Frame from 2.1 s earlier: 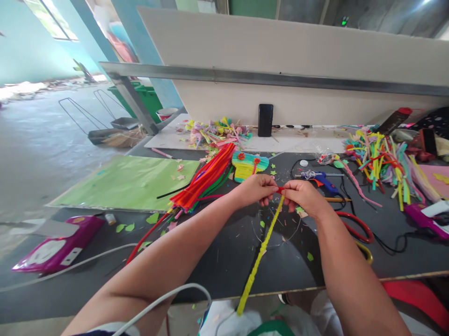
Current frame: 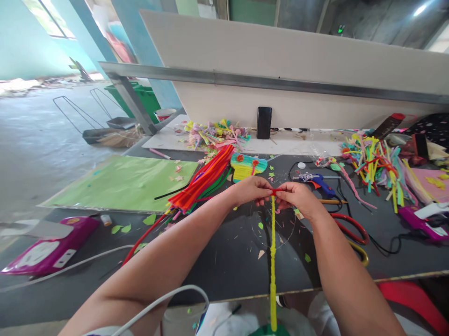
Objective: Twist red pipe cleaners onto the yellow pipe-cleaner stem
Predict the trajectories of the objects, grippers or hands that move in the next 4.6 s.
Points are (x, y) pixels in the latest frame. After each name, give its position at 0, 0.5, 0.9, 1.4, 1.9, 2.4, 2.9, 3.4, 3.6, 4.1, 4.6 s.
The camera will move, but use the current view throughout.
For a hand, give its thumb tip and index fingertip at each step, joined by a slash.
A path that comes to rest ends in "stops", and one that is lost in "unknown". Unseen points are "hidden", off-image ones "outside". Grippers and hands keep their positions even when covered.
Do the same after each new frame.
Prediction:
yellow pipe-cleaner stem with wire hoop: (273, 259) (274, 259) (273, 253) (270, 256) (273, 254) (279, 250) (281, 255) (279, 253) (279, 251) (280, 257) (280, 256)
left hand: (275, 193)/(273, 196) (275, 194)/(271, 197) (274, 189)/(269, 191) (277, 190)/(276, 191) (276, 188)/(270, 196) (273, 180)/(273, 186) (273, 192)/(275, 190) (274, 187)/(272, 188) (274, 183)/(269, 189) (274, 190)/(269, 198) (274, 186)/(271, 195)
right hand: (275, 194)/(276, 194) (277, 191)/(277, 193) (288, 181)/(284, 186) (284, 186)/(283, 195) (279, 191)/(279, 192) (280, 189)/(281, 190) (276, 193)/(276, 189) (279, 191)/(280, 189) (281, 188)/(282, 186) (276, 192)/(275, 190) (277, 190)/(276, 189)

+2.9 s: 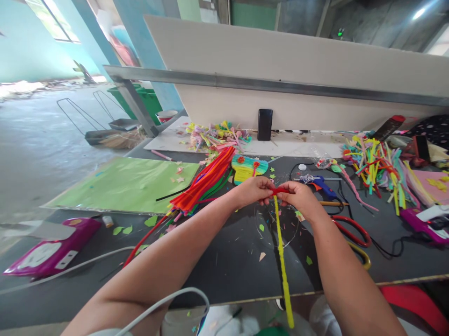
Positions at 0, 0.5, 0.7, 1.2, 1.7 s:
left hand: (274, 194)/(276, 192) (276, 188)/(273, 190) (275, 185)/(270, 191) (276, 192)/(270, 200) (276, 187)/(272, 197)

